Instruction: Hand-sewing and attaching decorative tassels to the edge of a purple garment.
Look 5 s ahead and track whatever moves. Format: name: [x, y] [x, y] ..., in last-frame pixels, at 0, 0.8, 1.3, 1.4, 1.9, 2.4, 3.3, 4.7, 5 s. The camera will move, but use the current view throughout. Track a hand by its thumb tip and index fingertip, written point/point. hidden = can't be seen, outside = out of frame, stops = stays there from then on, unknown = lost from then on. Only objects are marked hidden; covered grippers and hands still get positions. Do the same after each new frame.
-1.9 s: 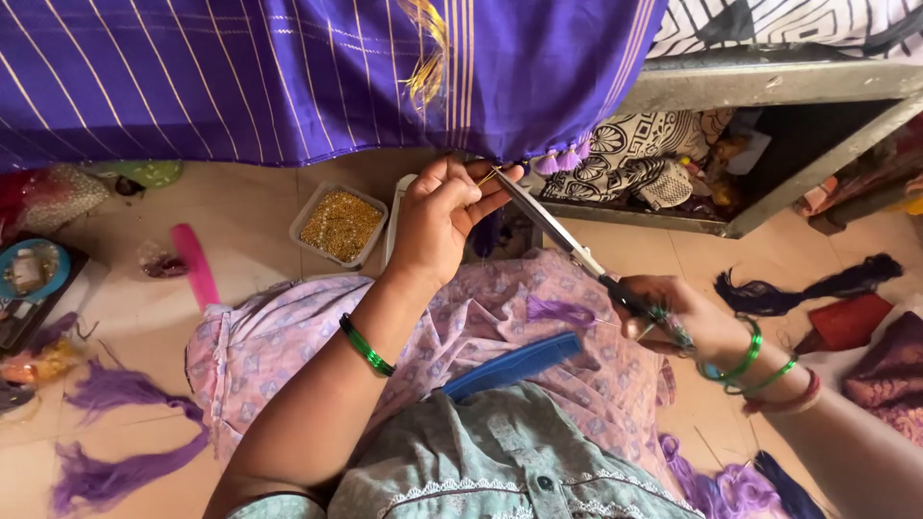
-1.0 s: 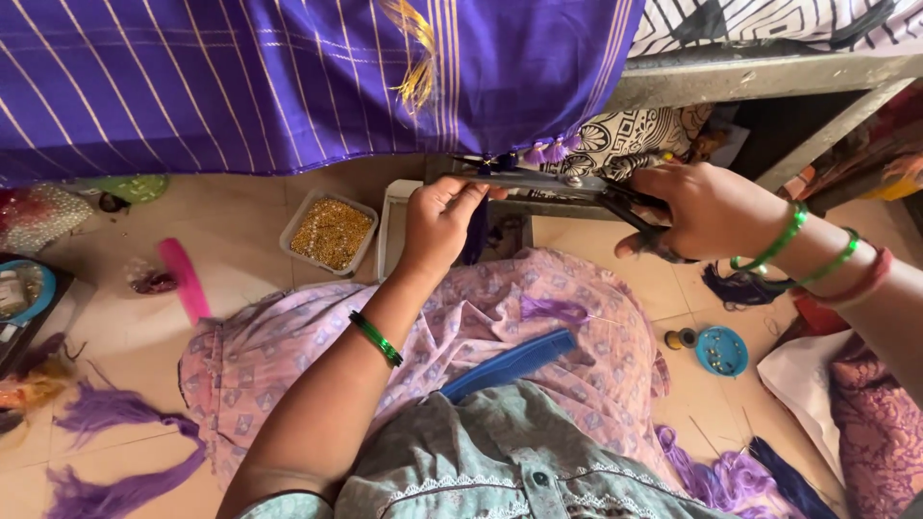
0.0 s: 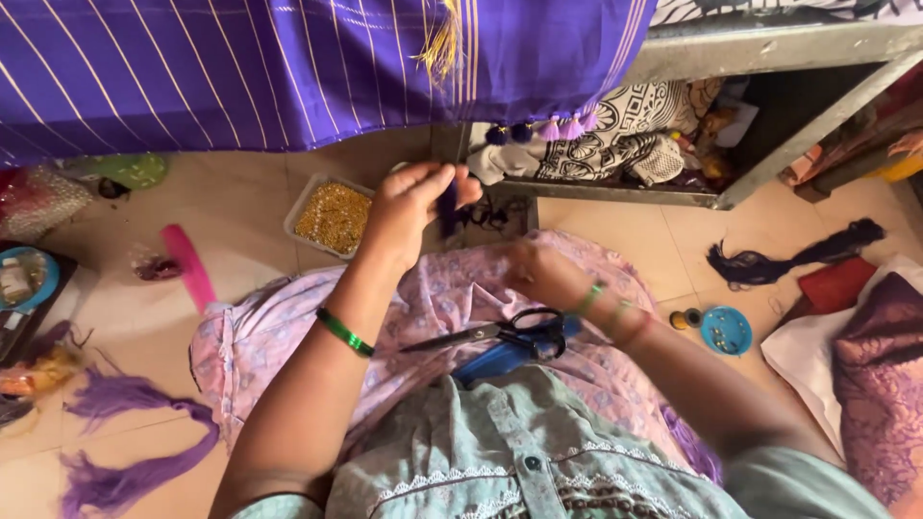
dark navy tassel thread bundle: [448, 206] [508, 178] [484, 190] [483, 193] [478, 198] [483, 174] [496, 120] [478, 198] [477, 186]
left hand: [445, 170]/[462, 171] [503, 125]/[513, 151] [477, 163]/[480, 162] [477, 166]/[480, 164] [476, 166]/[482, 174] [494, 167]/[503, 165] [470, 140]/[484, 140] [480, 151]/[493, 165] [481, 169]/[473, 162]
right hand: [506, 285]/[490, 256] [534, 199]/[528, 184] [505, 187]/[498, 182] [509, 186]/[503, 180] [497, 182]/[497, 169] [535, 152]/[536, 132] [601, 1]/[616, 9] [485, 184]/[485, 196] [483, 138]/[476, 127]

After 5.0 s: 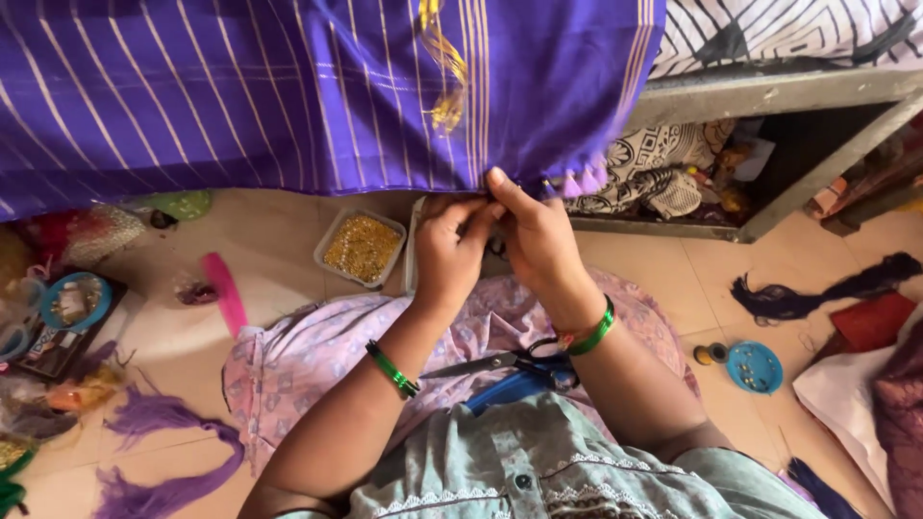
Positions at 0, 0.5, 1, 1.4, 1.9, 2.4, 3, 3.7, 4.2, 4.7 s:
gold thread skein: [448, 63] [448, 63] [448, 63] outside [262, 87] stops
single gold thread strand: hidden hidden hidden hidden hidden hidden hidden [288, 290] [472, 246] [504, 238]
left hand: [496, 204]/[489, 197] [505, 191]/[508, 199] [512, 195]/[509, 197] [514, 206]/[512, 200] [522, 191]/[517, 188] [521, 190]/[516, 192] [505, 185]/[489, 166] [515, 190]/[515, 190] [506, 190]/[511, 186] [490, 183]/[497, 189]
right hand: [499, 175]/[493, 165] [525, 220]/[538, 221] [469, 107]/[500, 71] [195, 58]/[168, 26] [453, 24]/[450, 19] outside [365, 113]/[342, 107] [408, 413]/[356, 396] [506, 214]/[493, 222] [529, 245]/[519, 244]

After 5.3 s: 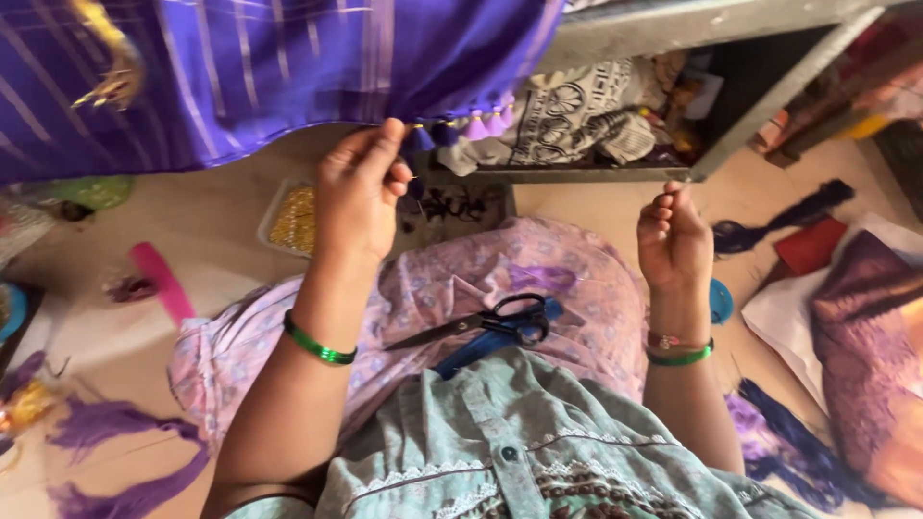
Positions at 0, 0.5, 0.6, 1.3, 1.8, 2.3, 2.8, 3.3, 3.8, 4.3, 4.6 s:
single gold thread strand: [541, 170] [607, 312] hidden hidden hidden [444, 228] [440, 210] [603, 113] [460, 211] [465, 219] [499, 238]
left hand: [392, 128]/[397, 135] [402, 135]/[410, 146] [405, 135]/[413, 146] [406, 138]/[417, 150] [411, 144]/[423, 154] [399, 144]/[412, 152] [409, 150]/[420, 158] [410, 148]/[422, 160] stops
right hand: [680, 192]/[667, 196] [777, 133]/[692, 228] [795, 116]/[701, 212] [706, 154]/[652, 190] [544, 198]/[556, 177] [445, 262]/[442, 258] [457, 224]/[458, 213] [632, 167]/[627, 174] [457, 252]/[430, 182] [534, 238]/[521, 191] [547, 215]/[527, 170]

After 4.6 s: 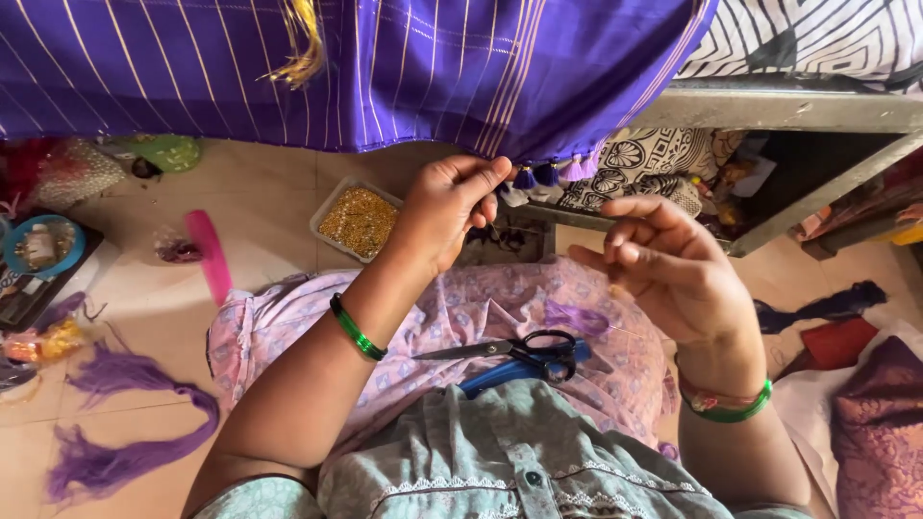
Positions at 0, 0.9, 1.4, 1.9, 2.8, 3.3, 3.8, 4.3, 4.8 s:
dark navy tassel thread bundle: [492, 212] [485, 218] [499, 179] hidden hidden [509, 209] [530, 205] [550, 201] [546, 196]
single gold thread strand: [570, 267] [521, 214] hidden hidden hidden [672, 337] [722, 368] [719, 375] [680, 381]
left hand: [503, 164]/[509, 178] [517, 178]/[513, 196] [510, 179]/[510, 192] [516, 175]/[516, 158] [497, 184]/[492, 175] [509, 187]/[513, 181] [501, 176]/[505, 165] [534, 187]/[530, 178] [522, 182]/[506, 185]
right hand: [627, 253]/[615, 208] [546, 210]/[544, 201] [511, 156]/[487, 147] [526, 142]/[524, 137] [496, 154]/[490, 149] [556, 191]/[551, 180] [505, 147]/[501, 146] [554, 176]/[550, 173] [539, 171]/[533, 171]

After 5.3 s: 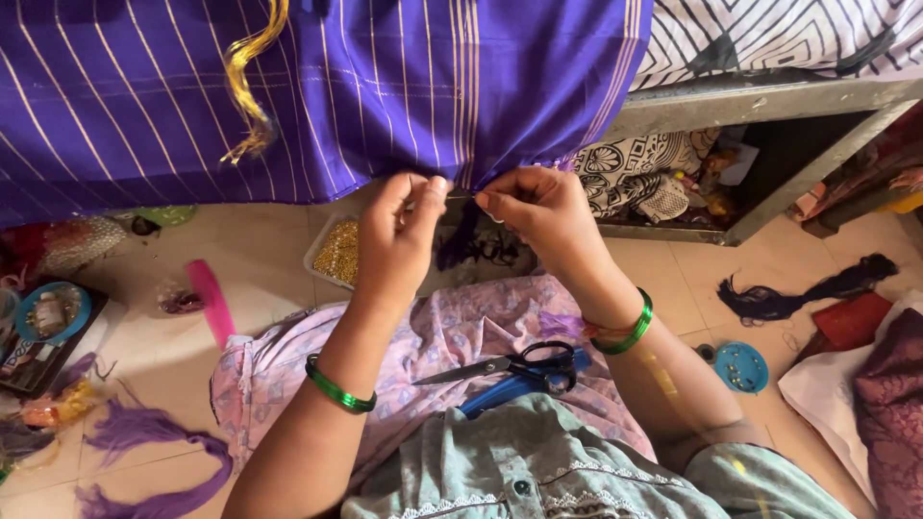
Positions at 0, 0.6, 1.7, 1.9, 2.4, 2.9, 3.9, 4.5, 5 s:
dark navy tassel thread bundle: [460, 235] [460, 235] [460, 235] [468, 234] [488, 231] [499, 229] [489, 236] stops
single gold thread strand: [660, 375] [639, 420] hidden hidden [488, 217] [489, 212] [493, 202] stops
left hand: [441, 184]/[446, 197] [450, 196]/[447, 202] [464, 208]/[455, 213] [466, 217]/[467, 212] [479, 232]/[476, 228] [487, 245]/[488, 240] [463, 200]/[477, 170] [461, 210]/[466, 197] [469, 187]/[465, 193]
right hand: [484, 201]/[482, 198] [477, 197]/[476, 193] [481, 213]/[464, 199] [486, 212]/[473, 198] [498, 190]/[500, 184] [501, 188]/[505, 185] [508, 219]/[509, 209] [518, 209]/[518, 203] [529, 219]/[526, 212]

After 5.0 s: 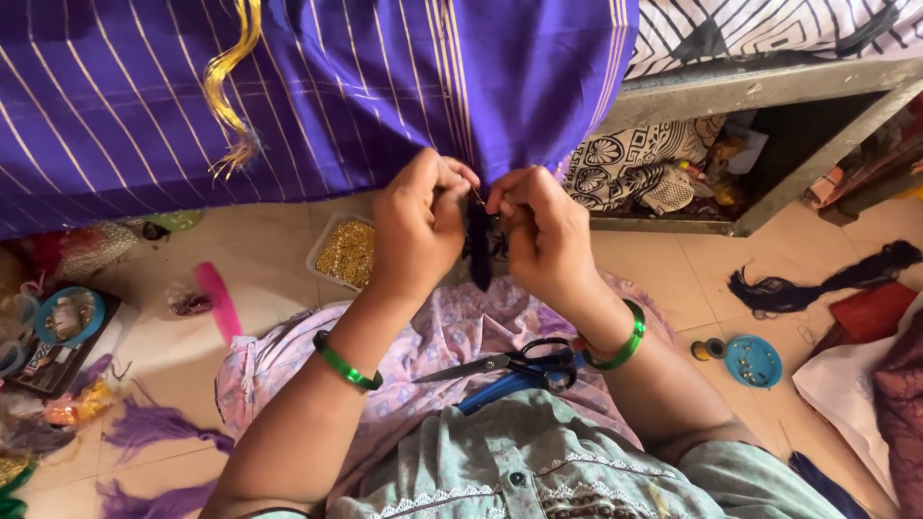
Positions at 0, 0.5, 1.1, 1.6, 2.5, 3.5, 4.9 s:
black-handled scissors: [503, 360] [503, 360] [503, 360] [503, 360] [503, 360] [519, 360] [587, 247]
dark navy tassel thread bundle: [479, 242] [479, 242] [479, 242] [479, 242] hidden [442, 215] [438, 205]
single gold thread strand: [480, 199] [494, 204] [438, 172] [493, 203] [479, 189] [453, 176] hidden
left hand: [457, 182]/[452, 188] [482, 194]/[480, 193] [454, 197]/[456, 200] [478, 201]/[473, 205] [476, 215]/[476, 208] [444, 180]/[436, 186] [457, 164]/[462, 166]
right hand: [520, 211]/[514, 204] [520, 230]/[505, 222] [480, 198]/[462, 176] [507, 205]/[492, 189] [493, 232]/[498, 227] [569, 381]/[550, 365] [625, 311]/[631, 273]

